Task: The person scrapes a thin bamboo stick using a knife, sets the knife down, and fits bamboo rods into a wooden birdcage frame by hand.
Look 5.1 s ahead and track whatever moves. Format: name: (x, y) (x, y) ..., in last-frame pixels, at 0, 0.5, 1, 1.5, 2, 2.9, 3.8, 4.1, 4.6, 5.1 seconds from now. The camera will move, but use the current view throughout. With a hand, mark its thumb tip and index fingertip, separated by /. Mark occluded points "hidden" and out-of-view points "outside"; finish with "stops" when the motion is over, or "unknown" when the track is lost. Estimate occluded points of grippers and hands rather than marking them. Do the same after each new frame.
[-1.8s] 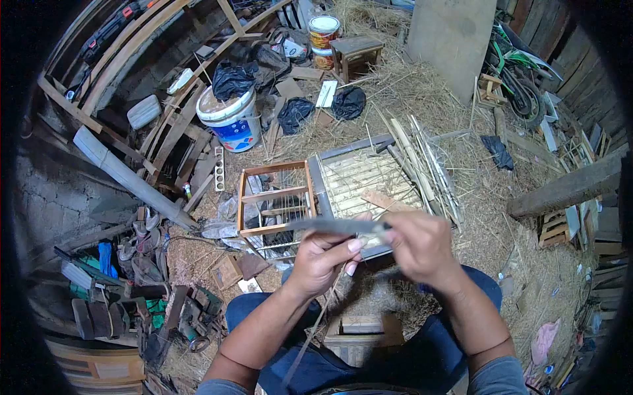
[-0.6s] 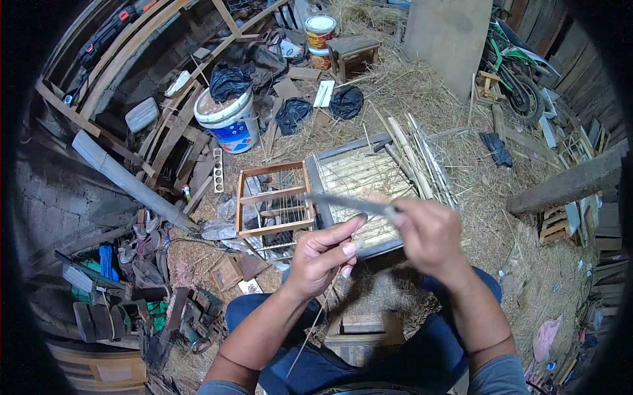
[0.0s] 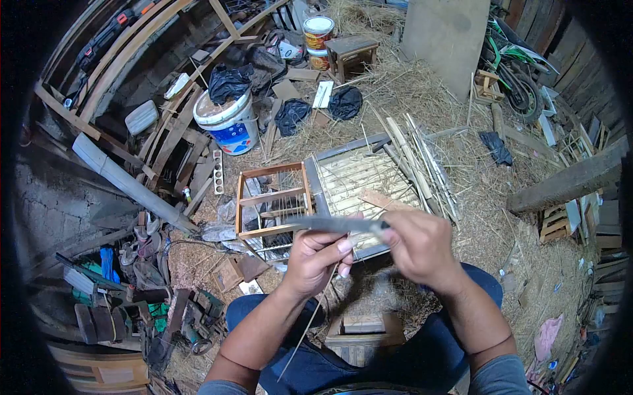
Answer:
metal knife: (351, 225) (356, 212) (362, 204) (357, 206) (354, 213) (347, 222) (344, 220) (349, 228) (360, 210) (355, 222)
left hand: (346, 242)/(353, 219) (346, 243)/(354, 219) (350, 251)/(358, 218) (348, 243)/(354, 211) (345, 245)/(356, 217) (344, 240)/(358, 214) (347, 245)/(360, 225) (350, 249)/(366, 228) (352, 249)/(369, 230) (349, 248)/(366, 225)

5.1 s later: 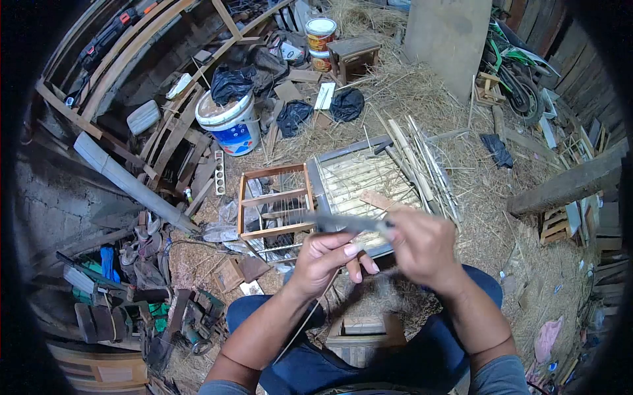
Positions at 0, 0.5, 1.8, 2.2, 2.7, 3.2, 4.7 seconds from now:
metal knife: (358, 223) (366, 207) (344, 226) (360, 217) (373, 196) (375, 196) (364, 212)
right hand: (385, 224)/(394, 221) (394, 219)/(398, 206) (377, 231)/(385, 231) (381, 222)/(388, 220) (382, 217)/(392, 212) (391, 209)/(394, 214) (384, 222)/(390, 223)

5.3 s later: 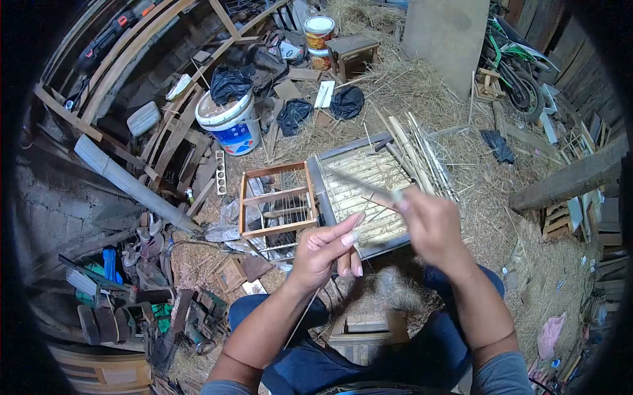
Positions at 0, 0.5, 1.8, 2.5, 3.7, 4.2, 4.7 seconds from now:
metal knife: (376, 189) (380, 184) (369, 201) (366, 206) (347, 225) (359, 212) (360, 208)
left hand: (349, 237)/(363, 220) (351, 242)/(368, 219) (349, 249)/(366, 217) (341, 250)/(360, 216) (343, 235)/(361, 216) (338, 233)/(355, 215) (337, 240)/(357, 215)
right hand: (395, 202)/(402, 210) (401, 201)/(408, 211) (398, 208)/(402, 212) (394, 219)/(399, 216) (373, 228)/(381, 226) (381, 218)/(386, 218) (382, 216)/(390, 216)

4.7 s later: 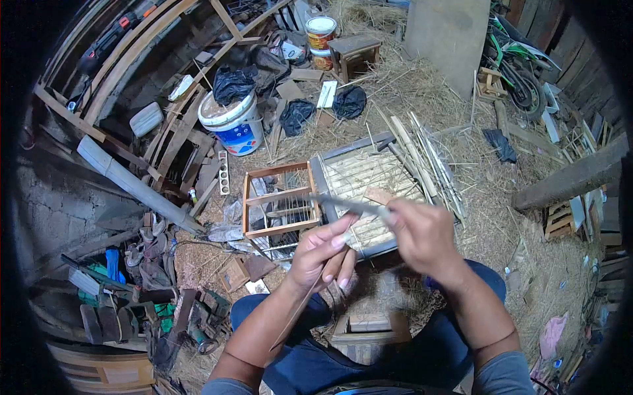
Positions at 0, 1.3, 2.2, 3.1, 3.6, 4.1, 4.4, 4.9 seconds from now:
metal knife: (362, 207) (370, 177) (353, 210) (359, 199) (362, 195) (384, 184) (346, 214) (341, 225)
thin bamboo stick: (318, 279) (328, 276) (323, 277) (324, 275) (328, 271) (337, 268) (320, 274) (319, 276)
left hand: (339, 239)/(359, 215) (350, 240)/(370, 218) (340, 230)/(355, 216) (343, 237)/(354, 214) (348, 242)/(361, 217) (354, 242)/(365, 222) (342, 229)/(357, 214) (339, 231)/(355, 215)
right hand: (384, 215)/(393, 215) (384, 205)/(377, 198) (382, 218)/(378, 209) (384, 210)/(381, 198) (385, 208)/(381, 194) (401, 188)/(389, 185) (380, 224)/(376, 210) (380, 225)/(373, 213)

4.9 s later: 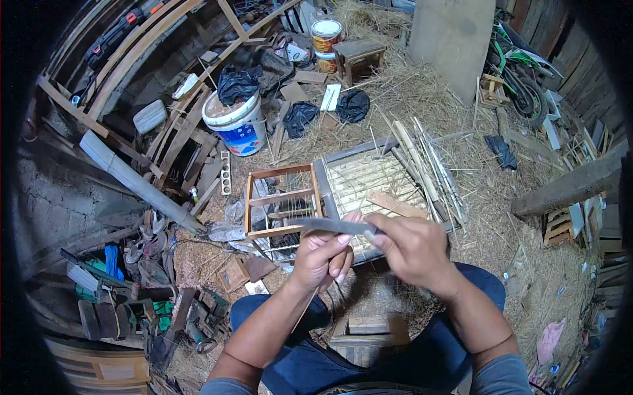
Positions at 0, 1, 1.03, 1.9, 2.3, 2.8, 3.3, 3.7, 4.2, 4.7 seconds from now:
metal knife: (346, 227) (349, 223) (350, 222) (361, 207) (363, 217) (373, 196) (395, 175) (365, 211) (358, 217) (367, 208)
thin bamboo stick: (323, 276) (327, 276) (327, 276) (327, 275) (327, 274) (327, 270) (345, 265) (329, 275) stops
left hand: (344, 232)/(360, 218) (349, 237)/(365, 222) (349, 236)/(364, 221) (347, 240)/(366, 221) (348, 242)/(371, 225) (344, 238)/(364, 218) (358, 244)/(378, 230) (347, 235)/(368, 225) (343, 230)/(364, 217) (343, 240)/(363, 219)
right hand: (385, 228)/(378, 216) (380, 226)/(378, 214) (383, 221)/(381, 209) (388, 214)/(388, 200) (385, 225)/(382, 210) (388, 213)/(389, 201) (403, 189)/(400, 201) (388, 217)/(399, 221) (387, 221)/(398, 225) (392, 213)/(401, 218)

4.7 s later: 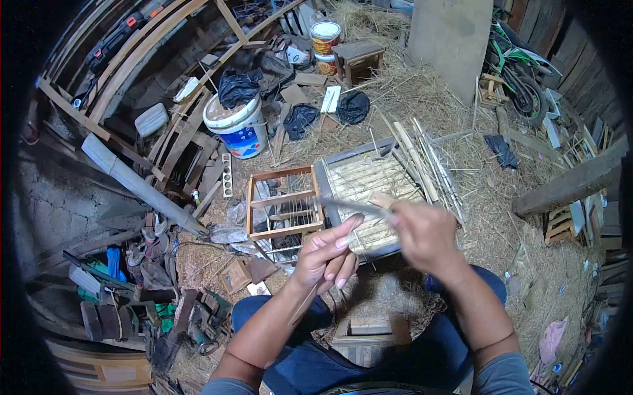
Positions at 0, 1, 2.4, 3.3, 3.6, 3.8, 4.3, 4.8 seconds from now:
metal knife: (366, 208) (383, 192) (361, 212) (348, 225) (353, 223) (351, 222) (359, 214) (357, 216)
left hand: (342, 239)/(363, 219) (340, 239)/(357, 210) (354, 235)/(358, 218) (351, 234)/(363, 216) (350, 234)/(368, 221) (347, 232)/(368, 219) (345, 227)/(365, 231) (354, 237)/(367, 226)
right hand: (390, 213)/(400, 217) (403, 204)/(408, 207) (383, 225)/(381, 216) (383, 228)/(380, 218) (379, 228)/(377, 220) (385, 223)/(382, 216) stops

